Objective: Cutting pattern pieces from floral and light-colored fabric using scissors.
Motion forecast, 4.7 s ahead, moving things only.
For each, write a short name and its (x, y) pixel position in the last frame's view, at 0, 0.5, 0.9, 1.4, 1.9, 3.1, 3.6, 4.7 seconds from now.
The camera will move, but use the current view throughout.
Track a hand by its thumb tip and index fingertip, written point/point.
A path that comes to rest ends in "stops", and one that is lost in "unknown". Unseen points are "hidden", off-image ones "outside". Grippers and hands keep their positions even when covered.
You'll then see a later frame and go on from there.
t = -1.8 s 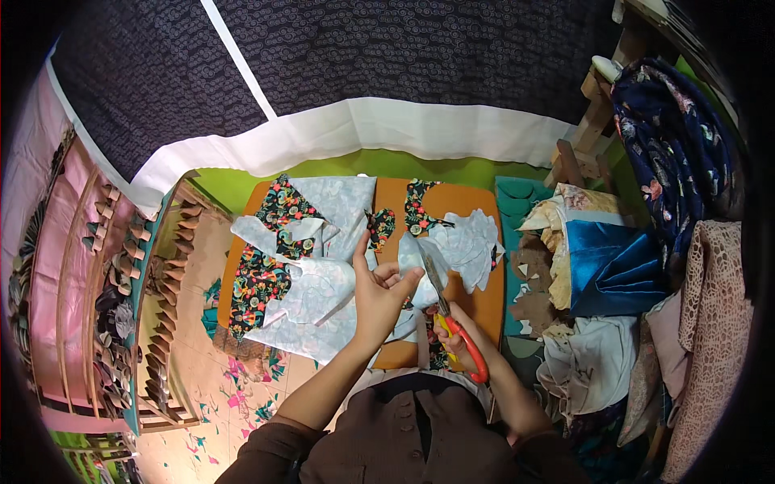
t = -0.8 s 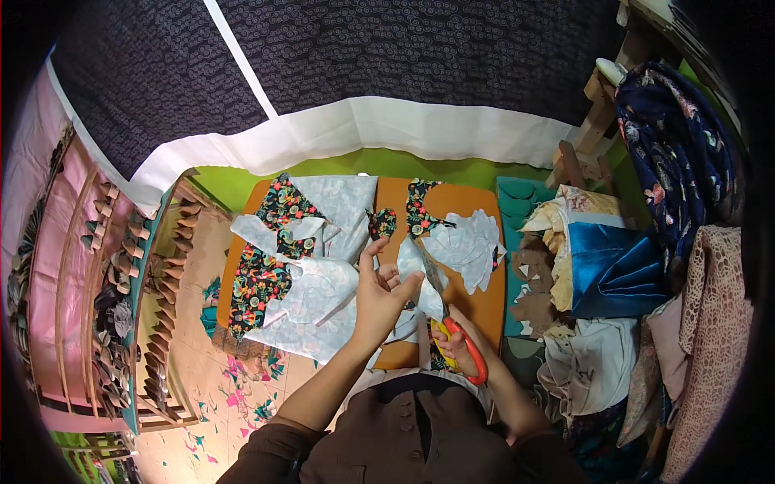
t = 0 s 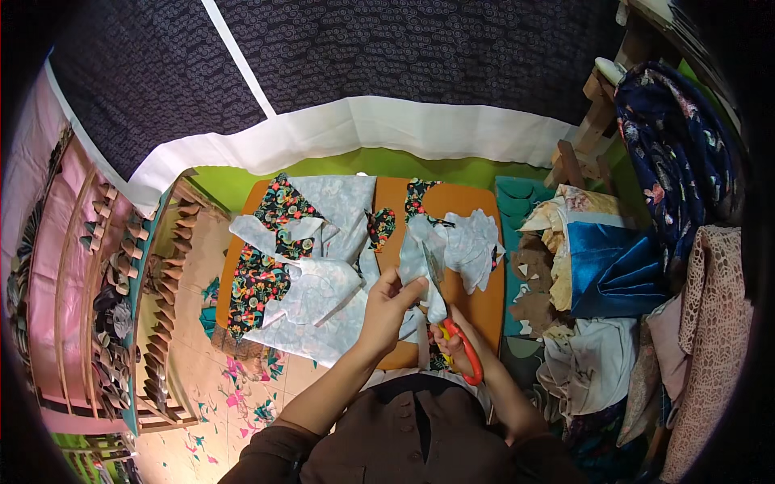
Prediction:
small pale blue fabric piece: (420, 266) (419, 278) (422, 279) (416, 273) (418, 259) (416, 256) (414, 257) (409, 255)

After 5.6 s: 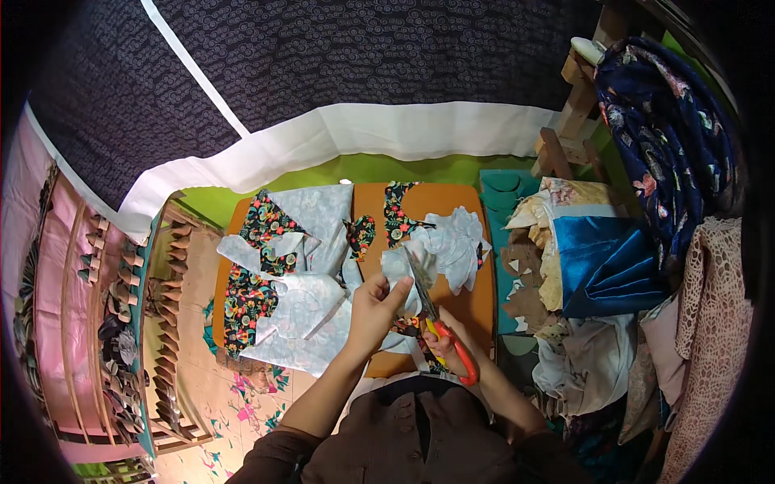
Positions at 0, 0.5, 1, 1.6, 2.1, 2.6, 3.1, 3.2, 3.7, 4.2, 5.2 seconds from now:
scissors with red and yellow handles: (432, 317) (432, 315) (432, 320) (438, 323) (440, 323) (441, 322) (437, 323) (438, 323) (447, 309) (431, 273) (316, 191)
small pale blue fabric piece: (404, 272) (395, 271) (398, 289) (404, 296) (397, 295) (402, 301) (403, 301) (403, 301) (391, 290) (396, 290) (279, 209)
left hand: (407, 277)/(394, 297) (401, 271)/(398, 272) (401, 275)/(400, 281) (409, 285)/(406, 287) (397, 274)/(398, 277) (408, 281)/(405, 285) (409, 291)/(409, 290) (408, 291)/(408, 290) (388, 271)/(394, 273) (401, 287)/(399, 284) (273, 229)/(284, 230)
right hand: (441, 332)/(425, 327) (440, 342)/(422, 321) (451, 343)/(421, 327) (435, 340)/(424, 326) (440, 345)/(430, 331) (437, 342)/(430, 325) (445, 352)/(428, 326) (445, 350)/(427, 329) (441, 328)/(433, 315) (407, 298)/(416, 273) (289, 222)/(304, 188)

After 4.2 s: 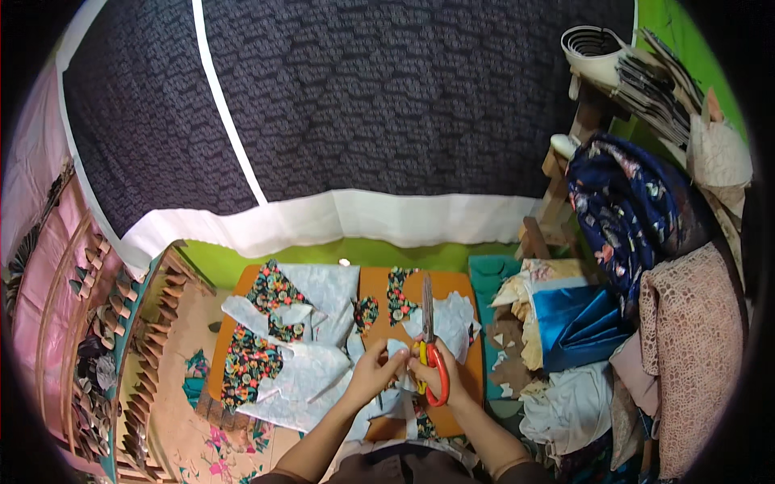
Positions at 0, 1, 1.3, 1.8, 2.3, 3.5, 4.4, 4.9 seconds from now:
scissors with red and yellow handles: (429, 341) (351, 266) (334, 288) (318, 309) (279, 312) (276, 343) stops
small pale blue fabric piece: (398, 356) (315, 277) (295, 280) (259, 253) (261, 272) (247, 303) stops
left hand: (403, 352)/(401, 351) (309, 293)/(315, 296) (287, 286)/(296, 288) (249, 256)/(262, 264) (254, 268)/(254, 263) (244, 289)/(246, 283) (238, 280)/(242, 274) (240, 288)/(246, 284)
right hand: (408, 361)/(415, 342) (325, 289)/(339, 264) (305, 306)/(318, 277) (299, 326)/(310, 297) (261, 338)/(278, 303) (260, 379)/(281, 323) (264, 369)/(281, 343) (264, 375)/(283, 333)

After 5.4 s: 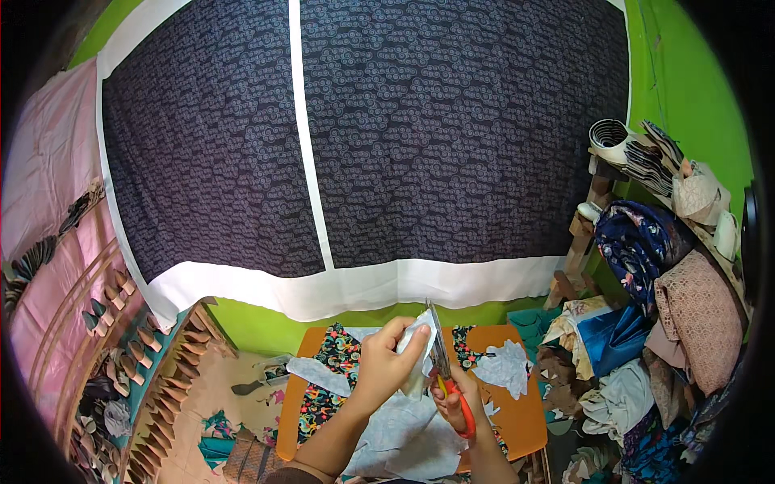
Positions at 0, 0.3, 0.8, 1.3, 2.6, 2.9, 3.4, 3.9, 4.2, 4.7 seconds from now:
scissors with red and yellow handles: (444, 374) (441, 374) (439, 377) (440, 380) (449, 369) (451, 375) (465, 408) stops
small pale blue fabric piece: (419, 341) (415, 345) (419, 352) (416, 355) (422, 357) (407, 361) (433, 381) (485, 381) (503, 381) (509, 359)
left hand: (425, 330)/(420, 327) (426, 329)/(421, 331) (418, 328)/(413, 327) (419, 336)/(416, 336) (417, 340)/(416, 345) (395, 338)/(407, 340) (414, 368)/(427, 371) (463, 374)/(475, 377) (477, 378)/(488, 381) (466, 377)/(458, 372)
right hand: (452, 390)/(431, 379) (444, 394)/(429, 376) (431, 396)/(425, 376) (443, 406)/(427, 377) (438, 383)/(435, 370) (442, 384)/(456, 377) (462, 416)/(471, 409) (493, 394)/(472, 407) (516, 378)/(504, 377) (517, 361)/(514, 356)

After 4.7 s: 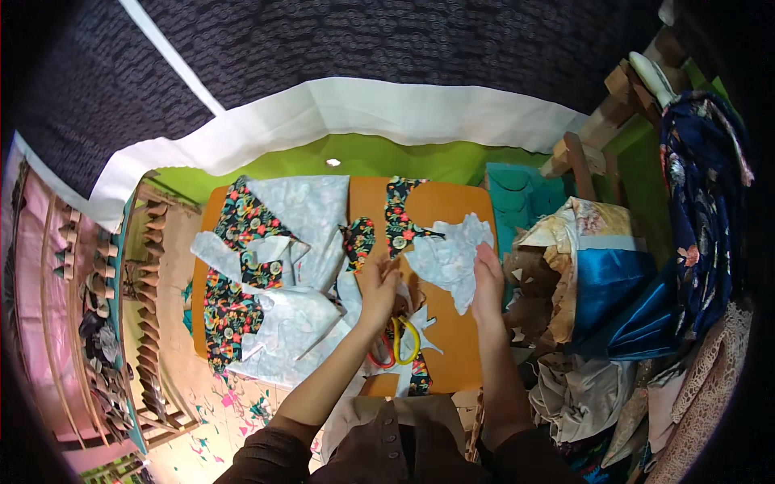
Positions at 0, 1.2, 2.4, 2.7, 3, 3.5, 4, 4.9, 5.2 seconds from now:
scissors with red and yellow handles: (391, 315) (391, 315) (391, 315) (391, 315) (391, 315) (393, 310) (364, 334) (341, 376) (334, 379)
large floral fabric with pale reverse side: (285, 281) (283, 290) (284, 287) (303, 278) (303, 280) stops
left hand: (395, 269)/(387, 256) (272, 319)/(280, 308) (281, 297)/(289, 278) (302, 305)/(310, 294) (312, 324)/(316, 322) (325, 331)/(326, 331) (316, 334)/(319, 328) (313, 349)/(307, 329) (313, 353)/(304, 332)
right hand: (478, 259)/(478, 246) (294, 290)/(300, 282) (338, 236)/(312, 214) (378, 286)/(372, 281) (401, 341)/(411, 327) (395, 338)/(414, 311) (365, 355)/(378, 327) (352, 382)/(344, 379) (347, 380)/(337, 381)

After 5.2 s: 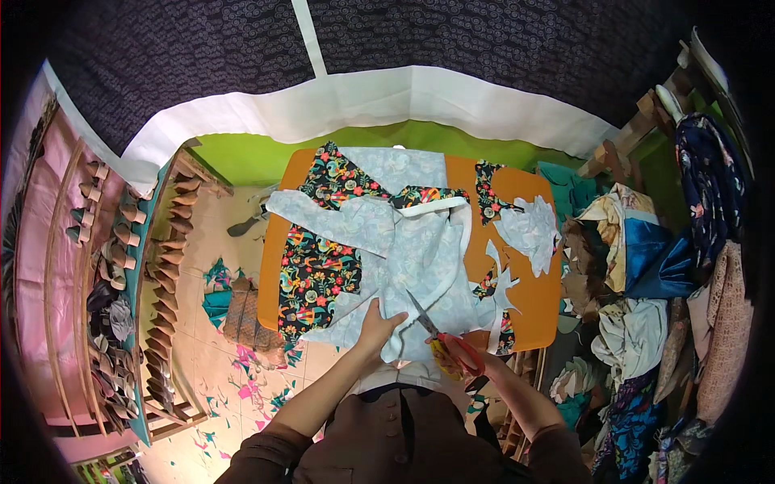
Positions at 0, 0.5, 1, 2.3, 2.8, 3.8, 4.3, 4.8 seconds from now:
scissors with red and yellow handles: (437, 335) (436, 330) (429, 330) (417, 329) (411, 325) (410, 318) (404, 309) (393, 306)
left hand: (406, 315)/(391, 297) (405, 318)/(390, 301) (402, 326)/(384, 308) (391, 307)/(392, 305) (389, 309)/(394, 311) (385, 310)/(388, 312) (381, 301)/(368, 317) (377, 307)/(376, 313)
right hand: (446, 337)/(427, 345) (446, 341)/(431, 353) (447, 334)/(426, 353) (439, 336)/(416, 346) (425, 336)/(406, 339) (424, 333)/(412, 340) (419, 327)/(419, 340) (413, 325)/(405, 335)

